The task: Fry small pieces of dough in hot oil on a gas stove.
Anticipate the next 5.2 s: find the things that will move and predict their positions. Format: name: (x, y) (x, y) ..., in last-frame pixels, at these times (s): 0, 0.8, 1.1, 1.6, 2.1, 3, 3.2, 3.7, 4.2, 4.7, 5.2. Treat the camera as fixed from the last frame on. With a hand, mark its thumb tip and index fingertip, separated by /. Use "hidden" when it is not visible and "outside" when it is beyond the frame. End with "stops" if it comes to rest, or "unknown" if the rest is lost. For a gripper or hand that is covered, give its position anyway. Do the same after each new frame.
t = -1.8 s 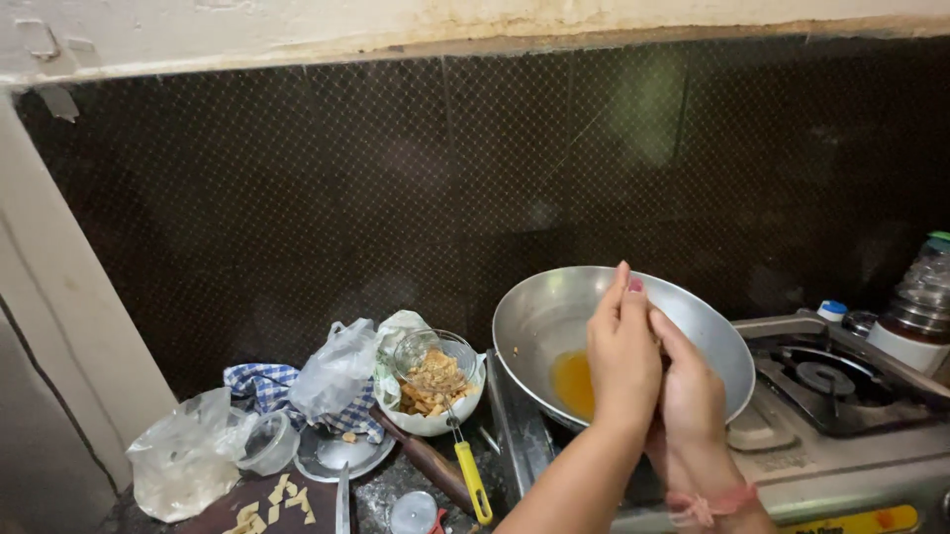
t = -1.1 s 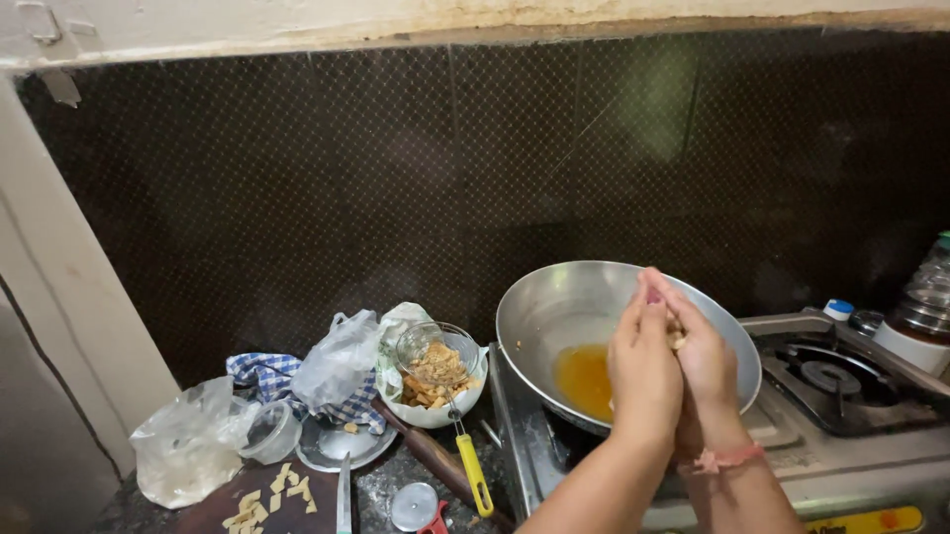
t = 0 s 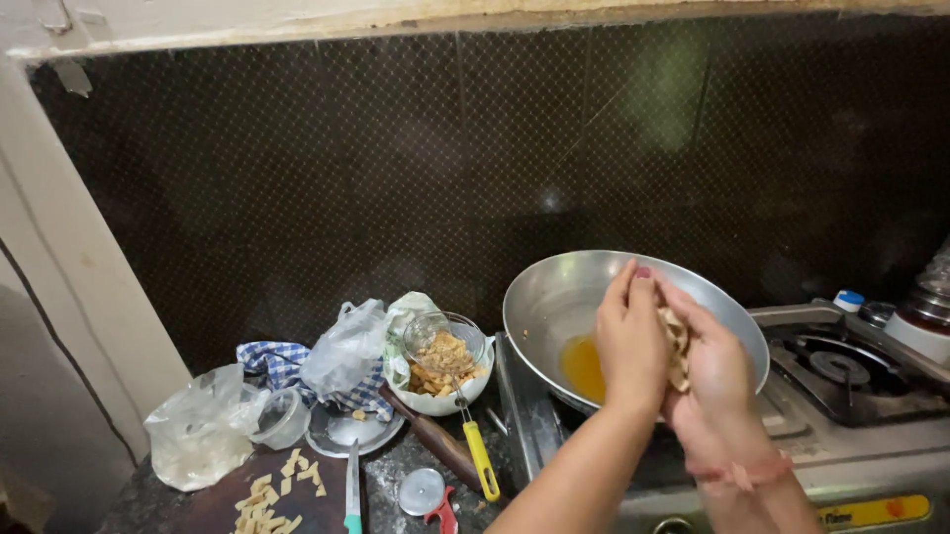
first handful of pale dough pieces: (675, 347) (640, 285) (646, 305) (656, 334) (651, 382) (650, 382) (645, 387) stops
left hand: (643, 271)/(634, 258) (622, 246)/(635, 237) (664, 244)/(665, 215) (658, 243)/(645, 263) (604, 243)/(590, 262) (565, 243)/(557, 260) (565, 246)/(555, 260) (560, 253)/(549, 267) (559, 258)/(549, 274) (559, 258)/(550, 278) (560, 266)/(558, 273)
right hand: (675, 293)/(644, 273) (644, 243)/(630, 228) (681, 254)/(652, 246) (650, 284)/(640, 290) (657, 366)/(635, 361) (667, 360)/(659, 355) (661, 361)/(661, 354) (666, 357)/(650, 347) (661, 336)/(647, 333) (660, 319)/(644, 308) (673, 287)/(666, 278)

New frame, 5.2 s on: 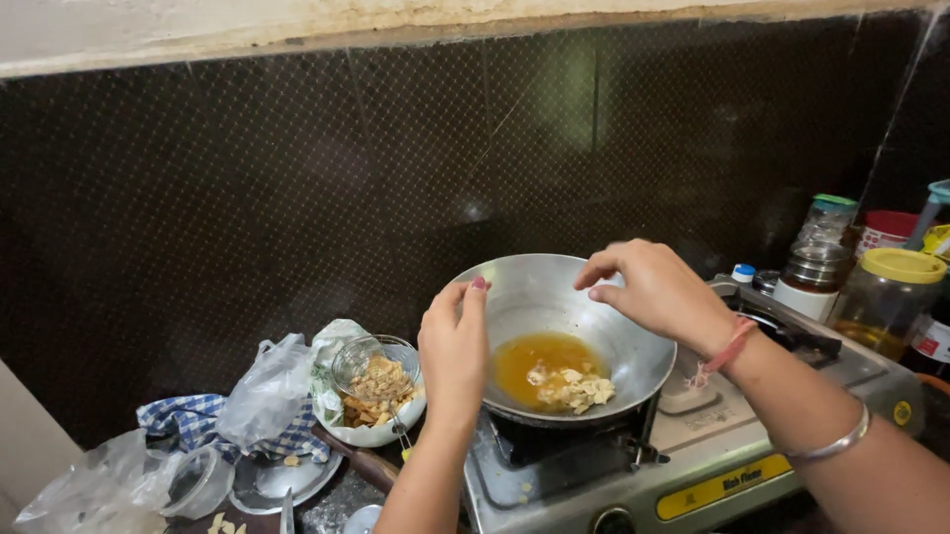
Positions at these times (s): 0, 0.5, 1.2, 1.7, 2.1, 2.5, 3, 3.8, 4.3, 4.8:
second handful of pale dough pieces: (226, 525) (226, 525) (226, 525) (226, 525) (226, 525) outside outside outside outside outside
left hand: (476, 284)/(478, 290) (526, 324)/(515, 322) (548, 480)/(546, 480) outside outside outside outside outside outside outside
right hand: (589, 292)/(581, 283) (575, 357)/(565, 327) outside/(562, 507) outside outside outside/(240, 531) outside outside outside outside

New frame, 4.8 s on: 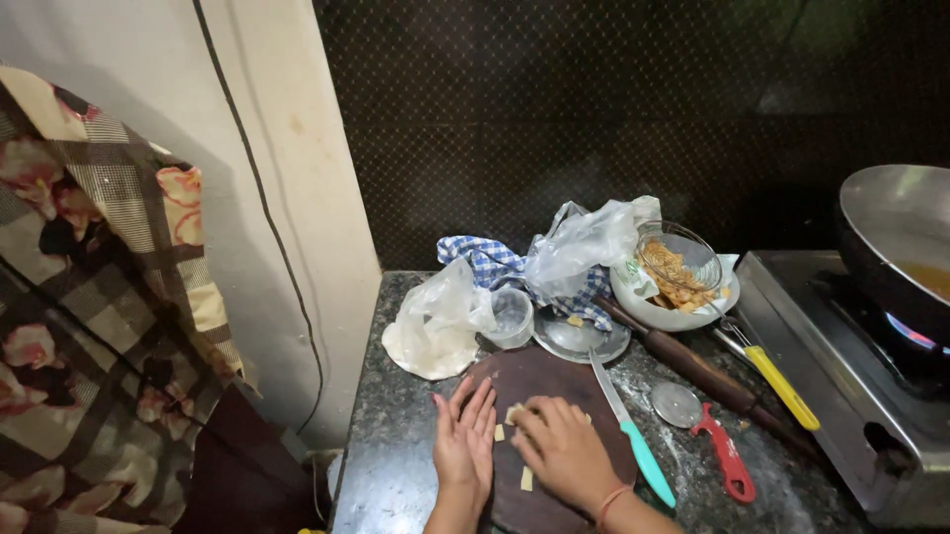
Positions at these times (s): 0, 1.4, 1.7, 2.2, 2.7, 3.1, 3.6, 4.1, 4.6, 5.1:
second handful of pale dough pieces: (511, 423) (473, 395) (472, 403) (509, 418) (480, 410) (473, 414) (487, 413) (488, 410) (474, 418) (477, 417)
left hand: (434, 398)/(470, 377) (444, 375)/(465, 366) (445, 380)/(466, 374) (483, 386)/(509, 378) (452, 387)/(475, 378) (444, 391)/(469, 380) (457, 391)/(482, 381) (469, 384)/(488, 378) (454, 391)/(475, 387) (456, 391)/(476, 386)
right hand: (517, 441)/(519, 412) (500, 438)/(503, 410) (548, 399)/(558, 389) (515, 368)/(510, 376) (527, 453)/(563, 398) (523, 425)/(530, 398) (524, 374)/(526, 391) (541, 407)/(550, 391) (508, 425)/(522, 373) (547, 435)/(551, 420)

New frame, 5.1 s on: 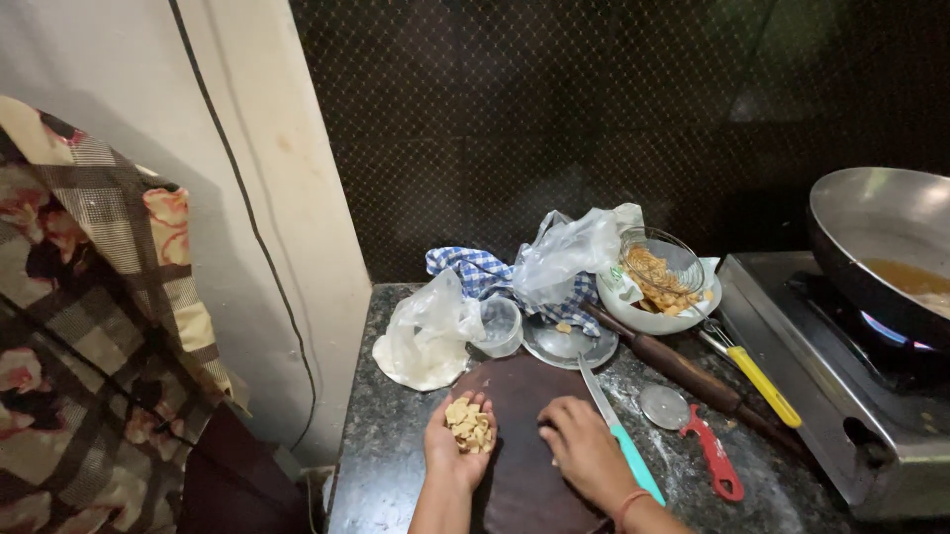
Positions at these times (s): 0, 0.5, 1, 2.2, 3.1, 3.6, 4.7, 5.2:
second handful of pale dough pieces: (469, 424) (477, 424) (511, 428) hidden outside outside outside outside
left hand: (448, 399)/(469, 393) (458, 399)/(478, 394) (497, 398)/(517, 393) (803, 283)/(804, 284) outside/(924, 193) outside/(913, 197) outside/(938, 200) outside
right hand: (541, 440)/(545, 424) (563, 439)/(564, 429) (582, 409)/(572, 394) (779, 294)/(738, 290) outside outside outside outside

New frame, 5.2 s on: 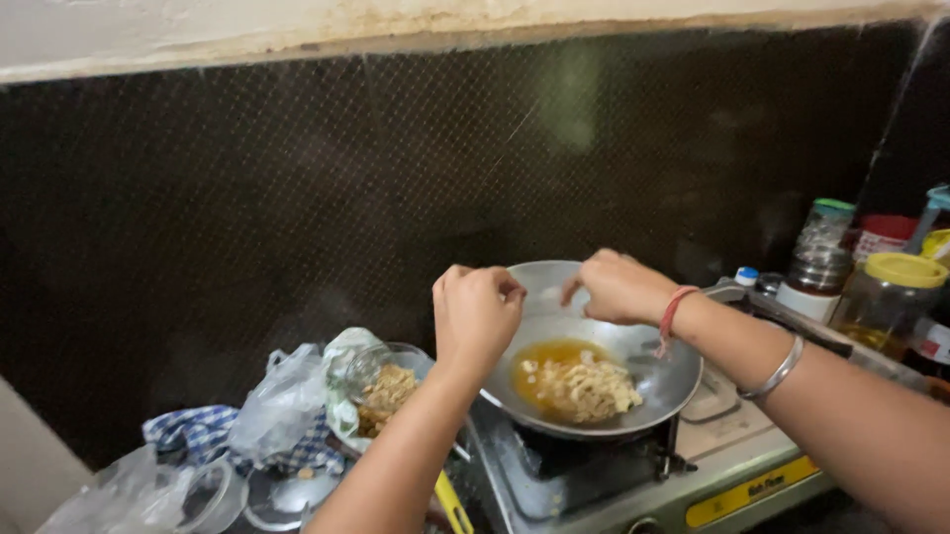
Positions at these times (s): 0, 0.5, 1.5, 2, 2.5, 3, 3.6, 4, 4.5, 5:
second handful of pale dough pieces: (591, 389) (591, 389) (591, 389) (591, 389) (544, 357) (558, 369) (554, 366) stops
wire skimmer with yellow handle: (426, 451) (426, 451) (483, 274) (675, 264) (630, 277) (633, 269) (635, 274) (635, 274) (620, 280) (617, 283)
left hand: (519, 293)/(515, 292) (404, 279)/(392, 233) (373, 309)/(355, 279) (463, 294)/(450, 266) (460, 295)/(449, 272) (455, 299)/(442, 278) (466, 299)/(458, 275) (469, 296)/(460, 274) (464, 300)/(453, 280) (462, 302)/(453, 281)
right hand: (593, 313)/(568, 302) (465, 301)/(436, 234) (528, 298)/(524, 274) (735, 231)/(688, 244) (686, 262)/(641, 260) (691, 259)/(640, 254) (680, 264)/(643, 260) (684, 263)/(646, 256) (667, 269)/(633, 264) (660, 292)/(627, 273)

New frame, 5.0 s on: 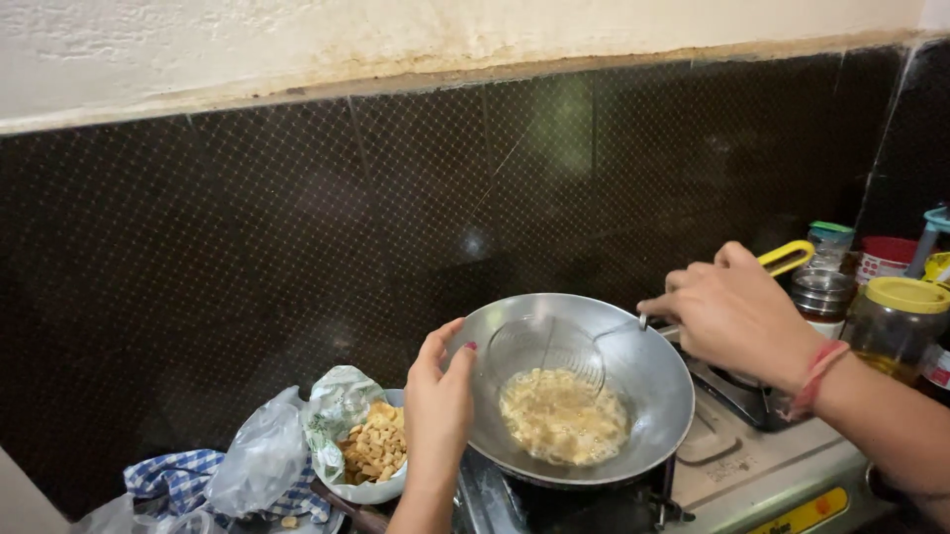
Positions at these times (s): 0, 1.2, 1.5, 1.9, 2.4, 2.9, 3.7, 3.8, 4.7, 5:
second handful of pale dough pieces: (563, 415) (551, 414) (556, 412) (556, 415) (556, 417) (567, 416) (540, 407) (550, 409) (553, 413) (553, 399)
wire skimmer with yellow handle: (631, 323) (674, 372) (657, 377) (661, 337) (604, 339) (692, 295) (636, 310) (641, 296) (676, 348) (661, 305)
right hand: (677, 330)/(639, 310) (718, 367)/(719, 368) (707, 372)/(701, 376) (701, 333)/(684, 326) (644, 343)/(615, 330) (759, 272)/(720, 272) (684, 306)/(654, 300) (692, 297)/(663, 293) (719, 343)/(709, 337) (708, 308)/(689, 302)

